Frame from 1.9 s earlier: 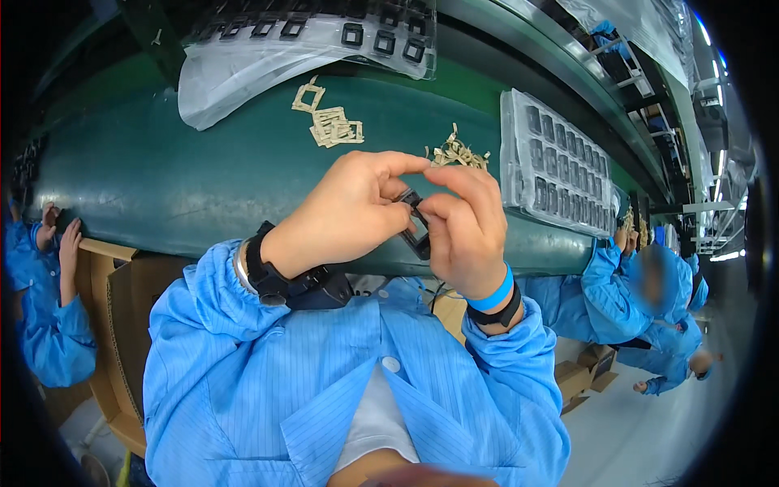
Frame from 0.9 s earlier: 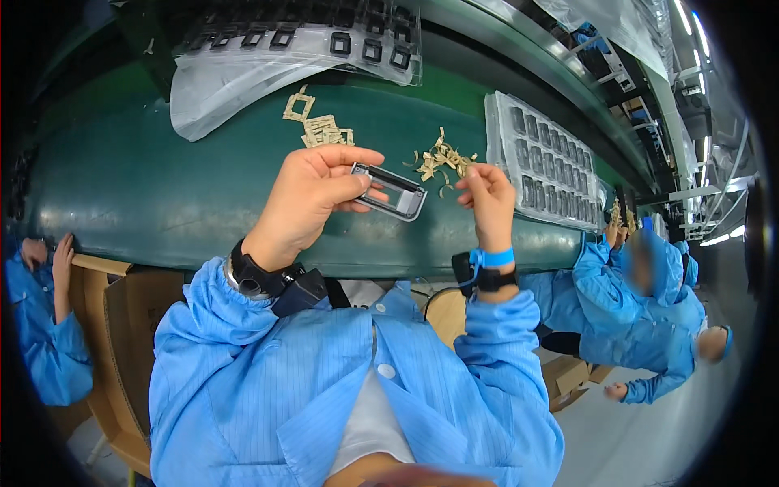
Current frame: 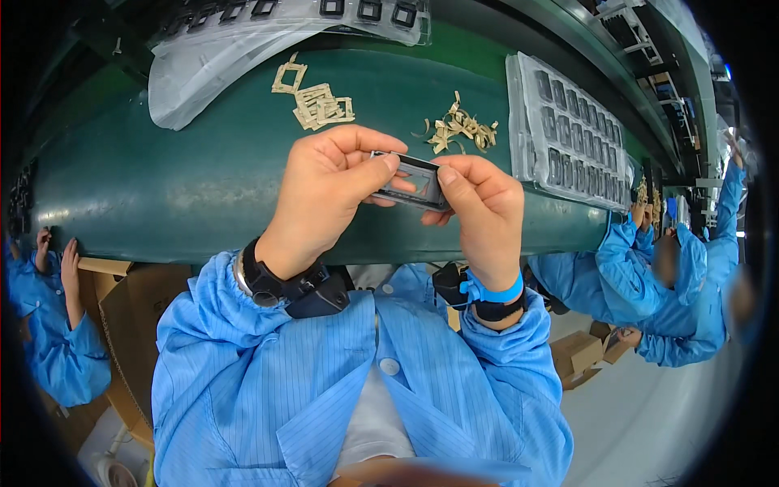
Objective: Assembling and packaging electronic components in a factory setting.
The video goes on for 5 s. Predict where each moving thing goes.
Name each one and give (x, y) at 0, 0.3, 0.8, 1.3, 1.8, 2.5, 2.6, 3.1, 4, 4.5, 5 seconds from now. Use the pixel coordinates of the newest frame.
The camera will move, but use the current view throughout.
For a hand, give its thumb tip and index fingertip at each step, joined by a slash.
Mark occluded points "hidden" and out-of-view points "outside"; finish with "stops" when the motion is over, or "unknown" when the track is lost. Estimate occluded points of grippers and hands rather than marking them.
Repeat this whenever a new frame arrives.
black plastic housing frame: (409, 181) (408, 181) (414, 177) (422, 182) (419, 190) (419, 201) (419, 207) (421, 223) (400, 187) (386, 175) (393, 178)
left hand: (394, 158)/(400, 146) (392, 158)/(399, 148) (390, 148)/(400, 146) (407, 159)/(414, 149) (405, 160)/(412, 155) (403, 176)/(405, 173) (411, 184)/(401, 186) (436, 192)/(391, 200) (399, 155)/(408, 146) (361, 158)/(378, 152) (370, 165)/(384, 151)
right hand: (447, 169)/(431, 167) (446, 167)/(429, 168) (471, 160)/(432, 169) (459, 162)/(435, 175) (454, 167)/(433, 177) (459, 178)/(432, 185) (459, 180)/(432, 188) (452, 178)/(425, 197) (419, 175)/(408, 192) (415, 165)/(401, 174) (410, 170)/(400, 168)

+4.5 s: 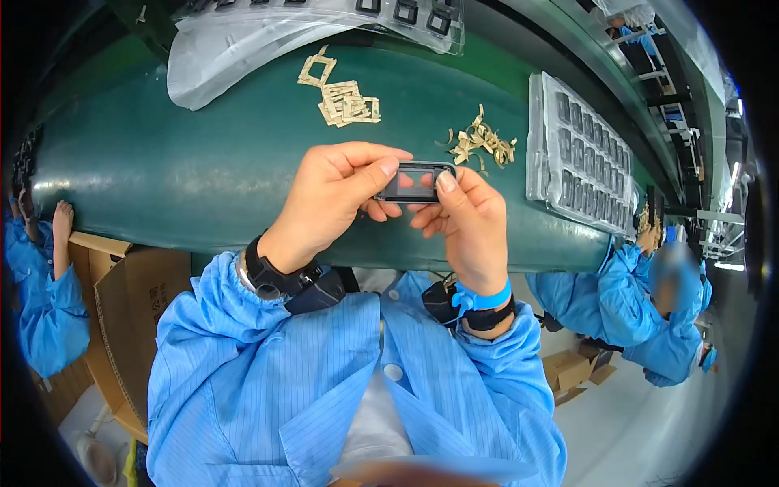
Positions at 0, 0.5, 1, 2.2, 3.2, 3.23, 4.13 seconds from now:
black plastic housing frame: (414, 181) (421, 186) (418, 186) (413, 179) (428, 169) stops
beige adhesive backing strip: hidden (415, 174) (411, 174) (446, 165) (455, 156) (454, 155) (493, 161)
left hand: (392, 162)/(407, 157) (400, 170)/(414, 157) (395, 172)/(409, 157) (398, 187)/(408, 166) (416, 178)/(420, 158) (416, 179)/(419, 159) (408, 173)/(411, 153)
right hand: (445, 174)/(428, 182) (438, 179)/(428, 176) (436, 181)/(425, 173) (448, 169)/(450, 166) (455, 162)/(458, 160) (454, 162)/(458, 160) (503, 159)/(500, 164)

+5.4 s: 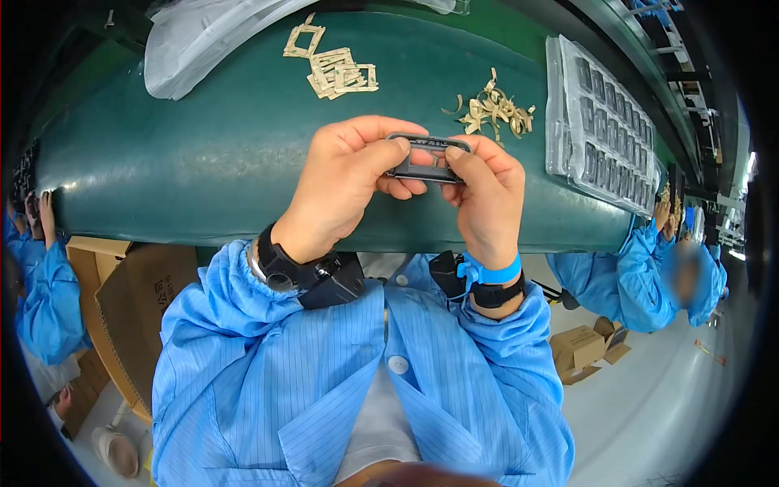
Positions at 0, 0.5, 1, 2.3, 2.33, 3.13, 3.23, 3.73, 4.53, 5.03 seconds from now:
black plastic housing frame: (426, 159) (425, 167) (434, 198) (440, 161) (442, 159) (414, 148) (428, 154) outside outside outside
left hand: (402, 141)/(419, 131) (411, 147)/(417, 142) (441, 165)/(398, 174) (395, 122)/(433, 127) (397, 121)/(434, 126) (379, 157)/(393, 137) (395, 171)/(404, 154) (349, 80)/(358, 85) (332, 80)/(340, 81) (279, 10)/(292, 13)
right hand: (454, 150)/(444, 148) (457, 150)/(440, 153) (473, 143)/(431, 167) (494, 122)/(439, 142) (495, 121)/(440, 141) (424, 154)/(421, 161) (436, 155)/(432, 160) (414, 0)/(420, 19) outside outside/(475, 1)

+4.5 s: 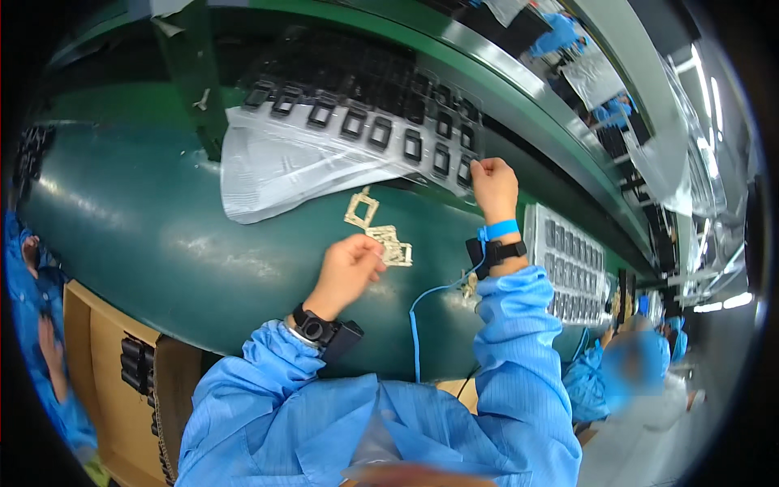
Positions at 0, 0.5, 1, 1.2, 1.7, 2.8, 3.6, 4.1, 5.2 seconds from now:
black plastic housing frame: (380, 131) (380, 131) (380, 129) (376, 128) (374, 131) (356, 129) (354, 131) (368, 136) (413, 170)
clear plastic tray of black housings: (363, 100) (358, 104) (361, 103) (362, 101) (360, 101) (355, 101) (350, 98) (365, 98) (400, 132)
left hand: (377, 252)/(381, 253) (354, 186)/(359, 189) (396, 162)/(398, 180) (348, 130)/(357, 148) (285, 107)/(294, 117) (267, 115)/(274, 124) (264, 112)/(272, 125) (271, 118)/(277, 131) (275, 115)/(283, 123)
right hand: (472, 163)/(479, 168) (469, 172)/(478, 180) (483, 165)/(486, 170) (482, 165)/(482, 162) (483, 174)/(481, 166) (465, 170)/(456, 170) (460, 163)/(465, 165) (477, 169)/(471, 173) (513, 210)/(507, 205)

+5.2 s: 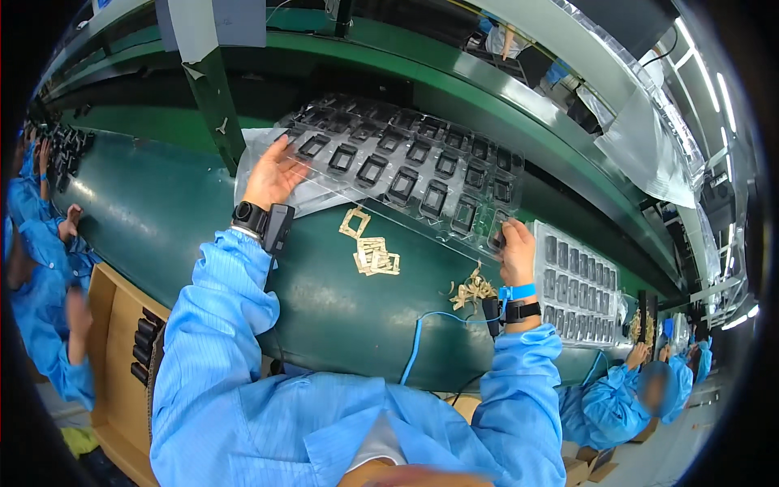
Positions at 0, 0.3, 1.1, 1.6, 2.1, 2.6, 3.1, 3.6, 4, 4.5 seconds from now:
black plastic housing frame: (403, 185) (412, 202) (420, 336) (423, 363) (425, 363) (425, 363) (423, 366) (414, 358) (411, 360) (411, 368)
clear plastic tray of black housings: (404, 156) (410, 163) (382, 265) (385, 288) (389, 284) (388, 285) (385, 291) (410, 298) (409, 299) (416, 307)
left hand: (286, 138)/(295, 146) (284, 159)/(288, 152) (252, 326)/(244, 275) (262, 356)/(252, 304) (263, 354)/(254, 302) (266, 360)/(255, 304) (266, 360)/(254, 306) (247, 352)/(237, 302) (244, 348)/(236, 300) (238, 345)/(237, 296)
right hand: (506, 223)/(502, 219) (515, 240)/(511, 235) (528, 337)/(523, 330) (530, 357)/(528, 343) (528, 357)/(527, 342) (529, 358)/(526, 343) (525, 364)/(522, 349) (519, 361)/(517, 348) (514, 367)/(515, 351) (513, 381)/(515, 365)

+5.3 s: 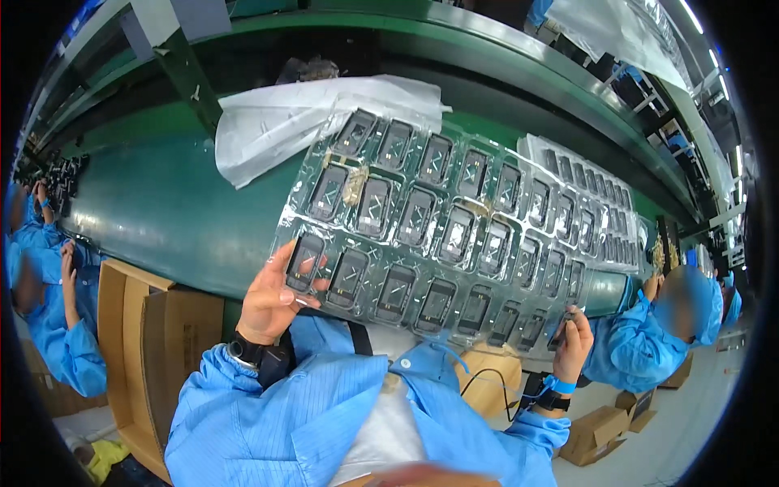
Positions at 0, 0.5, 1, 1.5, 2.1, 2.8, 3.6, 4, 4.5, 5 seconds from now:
black plastic housing frame: (475, 310) (510, 289) (584, 311) (638, 373) (726, 353) (714, 90) (666, 65) hidden hidden hidden
clear plastic tray of black housings: (438, 228) (494, 215) (573, 231) (646, 284) (737, 255) (652, 17) (603, 25) (597, 12) (602, 20) (602, 20)
left hand: (289, 296)/(299, 238) (335, 256)/(343, 194) (431, 253)/(448, 192) (568, 283)/(568, 231) (745, 256)/(720, 199) unknown
right hand: (570, 324)/(569, 311) (585, 316)/(583, 305) (628, 346)/(627, 333) (651, 419)/(654, 407) (711, 400)/(712, 390) (723, 123)/(716, 120) (673, 87)/(671, 89) (680, 93)/(676, 95) (709, 126)/(706, 127) (717, 177)/(714, 174)

